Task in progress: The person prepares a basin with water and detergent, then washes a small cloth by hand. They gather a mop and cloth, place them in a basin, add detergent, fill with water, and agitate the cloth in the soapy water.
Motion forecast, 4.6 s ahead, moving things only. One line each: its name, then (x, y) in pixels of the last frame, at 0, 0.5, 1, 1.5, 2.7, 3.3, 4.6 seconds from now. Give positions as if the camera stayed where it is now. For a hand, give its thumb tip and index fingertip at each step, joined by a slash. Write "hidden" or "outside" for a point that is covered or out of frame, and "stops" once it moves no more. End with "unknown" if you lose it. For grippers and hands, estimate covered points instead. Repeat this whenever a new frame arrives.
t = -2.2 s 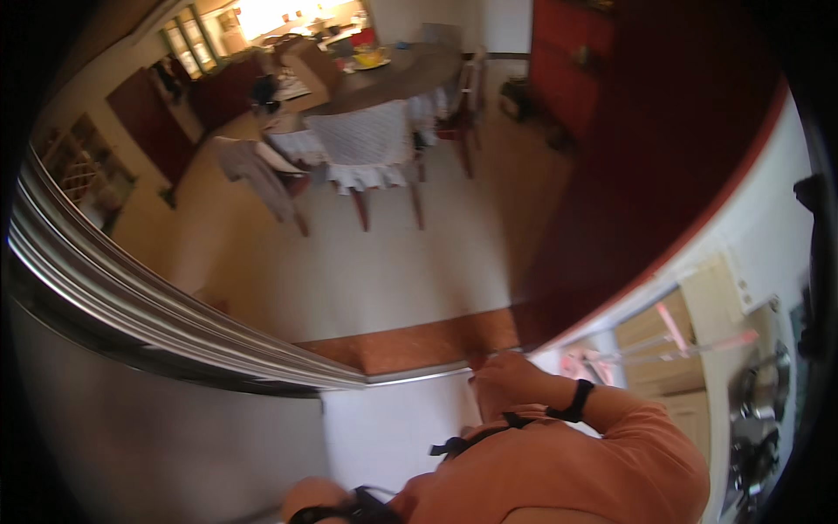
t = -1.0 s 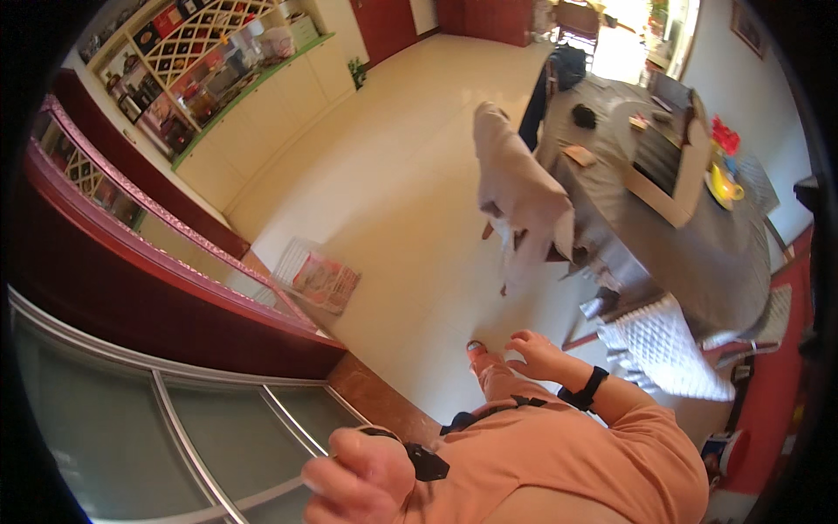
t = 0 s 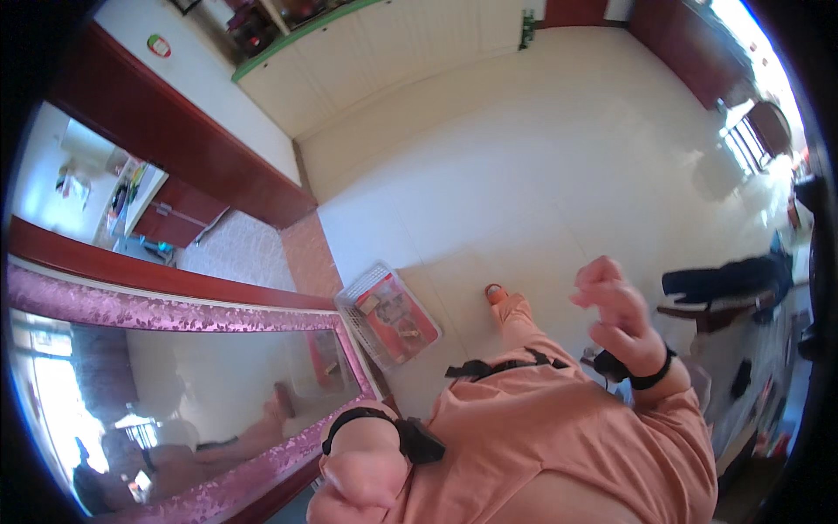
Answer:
left hand: outside (297, 236)/(311, 234) (230, 202)/(240, 199) (182, 250)/(187, 244) (130, 322)/(132, 320) (124, 298)/(127, 297) (117, 333)/(119, 332)
right hand: (588, 326)/(578, 311) (275, 12)/(289, 30) (155, 88)/(162, 90) (108, 158)/(108, 159) (130, 277)/(131, 279) (129, 261)/(130, 262) (113, 310)/(114, 311)

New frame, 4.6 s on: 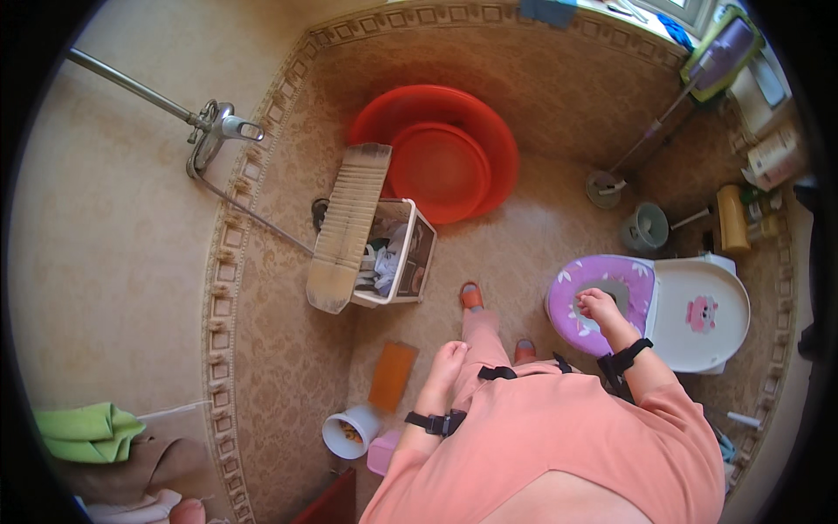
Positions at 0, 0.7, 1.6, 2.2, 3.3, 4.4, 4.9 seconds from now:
small orange plastic basin: (436, 172) (436, 172) (433, 163) (434, 168) (432, 159) (575, 129) (583, 141)
left hand: (464, 344)/(468, 345) (444, 211)/(445, 216) (452, 248)/(455, 254) (455, 251)/(458, 256) (456, 244)/(459, 248) (504, 152)/(509, 152) (531, 144)/(533, 144)
right hand: (582, 297)/(577, 297) (548, 202)/(545, 205) (465, 169)/(468, 166) (460, 165)/(465, 147) (456, 164)/(460, 162) (652, 149)/(649, 153) (703, 73)/(710, 85)

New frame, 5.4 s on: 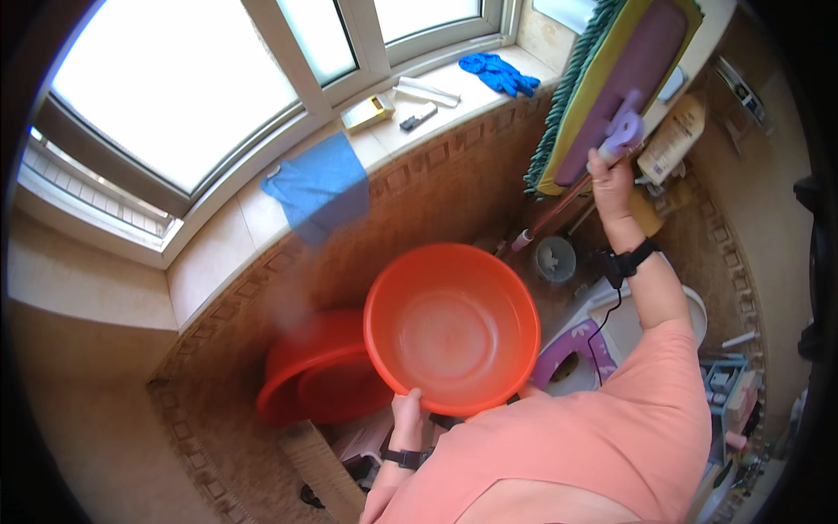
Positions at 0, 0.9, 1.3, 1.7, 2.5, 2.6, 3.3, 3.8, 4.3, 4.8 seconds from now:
small orange plastic basin: (452, 329) (433, 414) (470, 433) (474, 429) (453, 412) stops
purple flat mop: (621, 118) (690, 481) (620, 492) (533, 470) (509, 489) (509, 495) (525, 512) (524, 523) (560, 513) (614, 470)
green fringed mop cloth: (596, 92) (687, 407) (618, 419) (519, 439) (509, 469) (511, 472) (515, 473) (514, 481) (491, 456) (501, 450)
left hand: (420, 389)/(416, 376) (413, 486)/(405, 475) (453, 488)/(442, 485) (458, 470)/(451, 466) (461, 478)/(444, 468) (459, 482)/(445, 471) (462, 519)/(470, 505) (473, 520)/(480, 509) (462, 500)/(465, 497) (448, 485)/(452, 482)
right hand: (592, 152)/(599, 146) (655, 505)/(664, 485) (600, 514)/(606, 504) (537, 494)/(542, 482) (527, 511)/(532, 503) (529, 516)/(534, 508) (549, 523)/(552, 515) outside/(552, 522) (566, 515)/(569, 509) (591, 507)/(594, 503)

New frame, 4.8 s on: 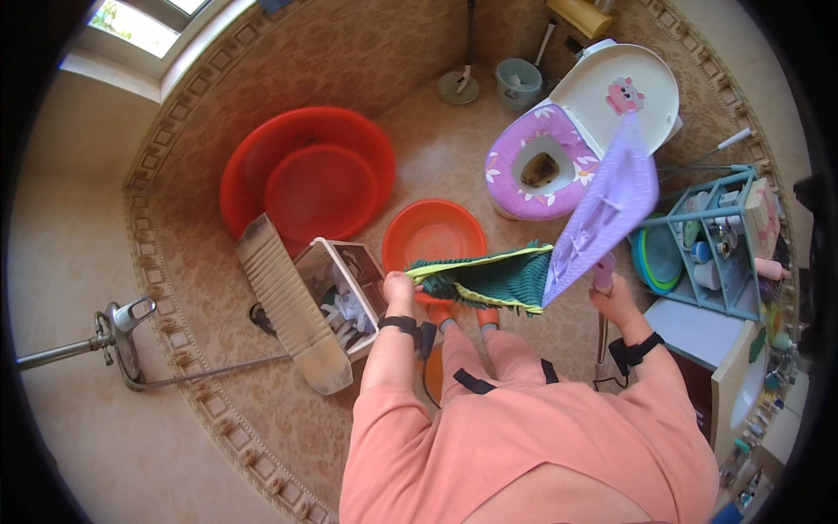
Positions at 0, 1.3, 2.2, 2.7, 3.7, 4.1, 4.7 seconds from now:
purple flat mop: (608, 212) (570, 227) (490, 163) (620, 51) (298, 240) (259, 477) outside
green fringed mop cloth: (484, 279) (418, 258) (428, 251) stops
left hand: (403, 275)/(408, 272) (389, 270)/(390, 267) (532, 315)/(531, 306) (498, 278)/(497, 267) (481, 291)/(439, 289) (485, 404)/(459, 415) (531, 502)/(520, 523)
right hand: (593, 292)/(596, 284) (594, 283)/(592, 265) (529, 228)/(534, 211) (602, 115)/(607, 97) (395, 378)/(388, 350) outside outside

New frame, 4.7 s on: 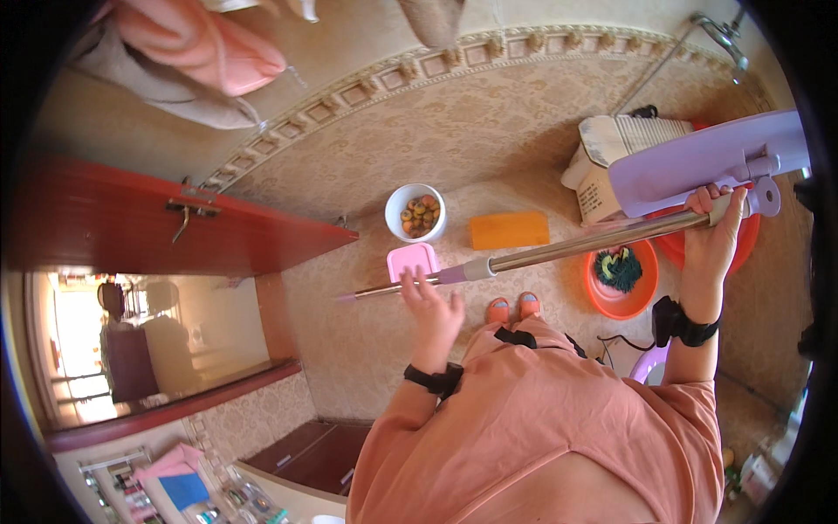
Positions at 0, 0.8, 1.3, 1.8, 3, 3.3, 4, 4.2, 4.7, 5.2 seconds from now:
purple flat mop: (740, 168) (133, 242) (151, 206) (188, 151) (203, 170) (206, 171) (190, 174) (187, 177) (188, 179) (186, 184)
left hand: (457, 292)/(424, 269) (286, 287)/(286, 284) (239, 234)/(240, 232) (263, 198)/(264, 197) (274, 189)/(275, 191) (277, 193)/(279, 197) (280, 181)/(273, 183) (278, 183)/(271, 185) (275, 190)/(266, 191) (276, 194)/(268, 197)
right hand: (742, 191)/(727, 193) (305, 260)/(302, 215) (412, 250)/(419, 252) (480, 274)/(489, 278) (501, 314)/(509, 320) (504, 320)/(511, 325) (496, 320)/(504, 325) (498, 320)/(506, 326) (496, 316)/(504, 321) (497, 313)/(505, 319)

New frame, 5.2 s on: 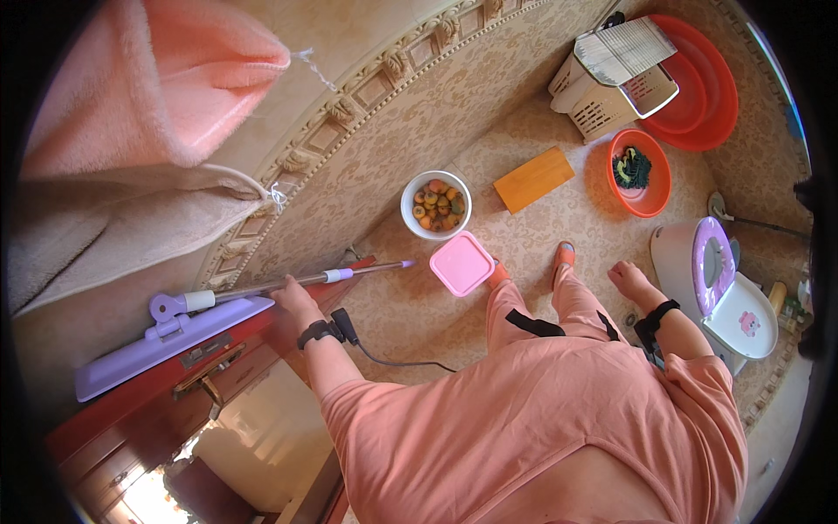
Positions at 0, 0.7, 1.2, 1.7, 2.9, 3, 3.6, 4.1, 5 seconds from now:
left hand: (286, 274)/(275, 282) (319, 291)/(318, 294) (571, 229)/(558, 212) (654, 164)/(646, 152) (687, 269)/(683, 262) (686, 275)/(682, 268) (639, 300)/(640, 299) (619, 325)/(623, 325) (613, 320)/(616, 320)
right hand: (610, 274)/(614, 274) (617, 272)/(619, 274) (661, 282)/(658, 286) (687, 287)/(683, 292) (637, 374)/(632, 373) (637, 375)/(632, 375) (632, 368)/(625, 368) (629, 363)/(621, 374) (621, 363)/(619, 370)

